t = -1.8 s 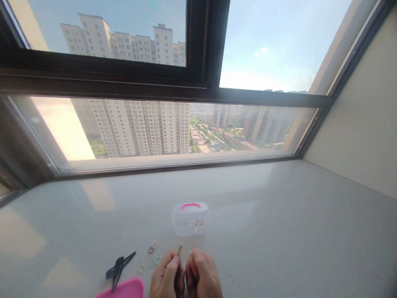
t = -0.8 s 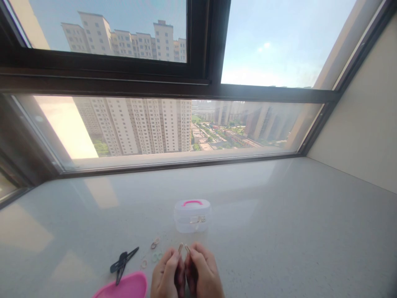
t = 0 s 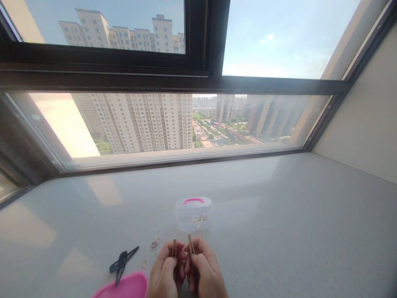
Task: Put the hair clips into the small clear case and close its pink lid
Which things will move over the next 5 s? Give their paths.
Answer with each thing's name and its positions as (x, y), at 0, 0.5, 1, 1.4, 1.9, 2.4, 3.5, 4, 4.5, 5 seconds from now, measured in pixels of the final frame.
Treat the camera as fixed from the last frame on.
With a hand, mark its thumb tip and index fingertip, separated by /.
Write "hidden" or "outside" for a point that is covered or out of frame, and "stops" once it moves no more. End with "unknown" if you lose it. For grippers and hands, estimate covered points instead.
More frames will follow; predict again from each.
gold hair clip: (174, 248) (175, 244) (175, 245) (174, 249) (173, 252) (171, 257) (176, 245) (176, 247) stops
gold hair clip: (191, 245) (193, 242) (193, 244) (191, 250) (191, 251) (189, 253) (190, 245) stops
left hand: (181, 257)/(182, 251) (184, 255)/(185, 245) (182, 250)/(189, 246) (179, 250)/(187, 248) (179, 269)/(181, 249) (177, 259)/(181, 257) (183, 240)/(185, 249) unknown
right hand: (190, 255)/(187, 254) (191, 252)/(187, 249) (193, 252)/(187, 251) (192, 257)/(185, 257) (191, 256)/(186, 252) (189, 263)/(185, 258) (191, 254)/(185, 256) (192, 245)/(186, 258) (187, 245)/(186, 257) (190, 242)/(185, 261)

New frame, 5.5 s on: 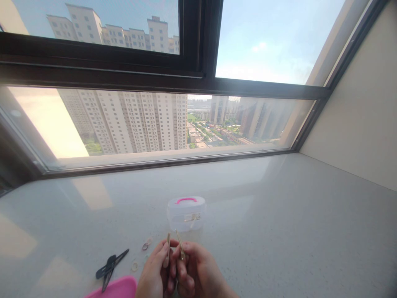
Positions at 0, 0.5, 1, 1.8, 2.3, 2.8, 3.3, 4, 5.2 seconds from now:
left hand: (171, 241)/(178, 248) (173, 241)/(176, 250) (174, 243)/(176, 252) (170, 240)/(175, 256) (170, 239)/(177, 251) (167, 238)/(178, 247) (162, 237)/(175, 244) (176, 265)/(177, 236) (174, 267)/(169, 229)
right hand: (184, 244)/(175, 259) (181, 243)/(175, 255) (179, 251)/(174, 253) (182, 246)/(182, 260) (184, 243)/(179, 259) (181, 249)/(180, 261) (180, 250)/(177, 259) (182, 247)/(177, 249) (182, 244)/(178, 228)

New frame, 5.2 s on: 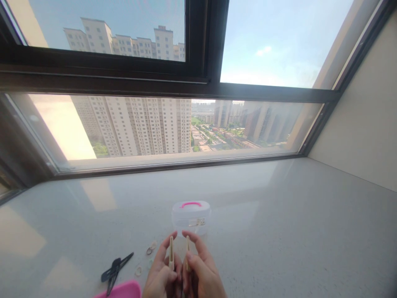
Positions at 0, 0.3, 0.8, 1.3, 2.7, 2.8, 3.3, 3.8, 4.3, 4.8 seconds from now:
gold hair clip: (188, 252) (187, 250) (187, 246) (189, 244) (186, 246) (187, 246) (189, 247) (186, 247) (183, 250) (189, 248)
left hand: (179, 273)/(174, 233) (175, 255)/(179, 235) (175, 251)/(176, 236) (178, 251)/(179, 239) (180, 252)/(178, 248) (180, 252)/(179, 248) (176, 249)/(180, 248) (177, 250)/(182, 253) (179, 252)/(181, 252) (179, 250)/(179, 255)
right hand: (187, 250)/(182, 233) (183, 253)/(182, 234) (182, 253)/(184, 231) (188, 247)/(183, 231) (189, 246)/(183, 253) (189, 247)/(184, 253) (190, 250)/(190, 255) stops

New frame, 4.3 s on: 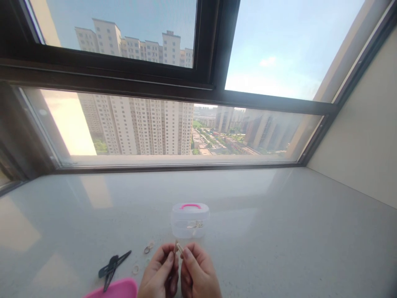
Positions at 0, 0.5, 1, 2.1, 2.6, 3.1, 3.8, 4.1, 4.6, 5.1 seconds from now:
gold hair clip: (181, 250) (187, 249) (190, 246) (188, 247) stops
left hand: (177, 251)/(178, 252) (177, 249)/(177, 255) (180, 252)/(179, 248) (175, 254)/(176, 245) (176, 255)/(176, 247) (177, 258)/(174, 246) (177, 257)/(173, 242) (177, 256)/(173, 246) (179, 256)/(177, 247) (179, 258)/(174, 242)
right hand: (188, 246)/(184, 259) (184, 253)/(186, 257) (189, 247)/(186, 258) (186, 248)/(182, 250) (185, 249)/(181, 251) (184, 250)/(180, 253) (186, 252)/(181, 250) (187, 248)/(181, 252) (186, 251)/(179, 255) (184, 251)/(178, 250)

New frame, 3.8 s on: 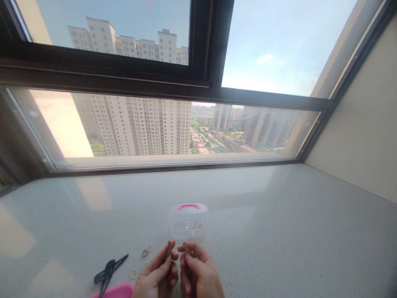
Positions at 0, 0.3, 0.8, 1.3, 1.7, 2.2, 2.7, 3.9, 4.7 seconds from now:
right hand: (185, 254)/(180, 252) (186, 250)/(180, 254) (185, 253)/(178, 257) (183, 253)/(177, 252) (184, 251)/(179, 246) (188, 247)/(181, 237) (185, 250)/(181, 241) (187, 246)/(181, 240) (185, 247)/(177, 241)

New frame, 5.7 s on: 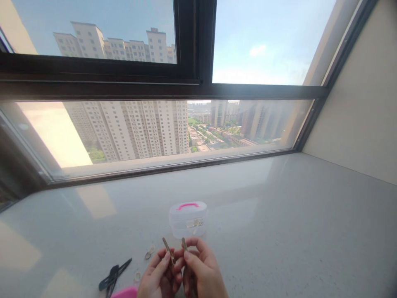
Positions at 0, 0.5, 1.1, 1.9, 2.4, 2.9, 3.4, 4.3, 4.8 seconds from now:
gold hair clip: (168, 249) (169, 248) (171, 251) (174, 254) (174, 255) (174, 255) (174, 255) (173, 258) (172, 260)
gold hair clip: (185, 246) (183, 246) (189, 244) (186, 247) (188, 246) (189, 247) (191, 251) stops
left hand: (177, 254)/(171, 251) (176, 252)/(174, 250) (177, 251)/(173, 252) (181, 255)/(177, 257) (179, 255)/(180, 250) (177, 253)/(180, 245) stops
right hand: (185, 248)/(184, 248) (185, 242)/(185, 249) (187, 244)/(189, 250) (184, 248)/(188, 259) (189, 244)/(187, 257) (192, 241)/(186, 254) (191, 240)/(187, 251) (191, 246)/(188, 253) (190, 246)/(186, 249)

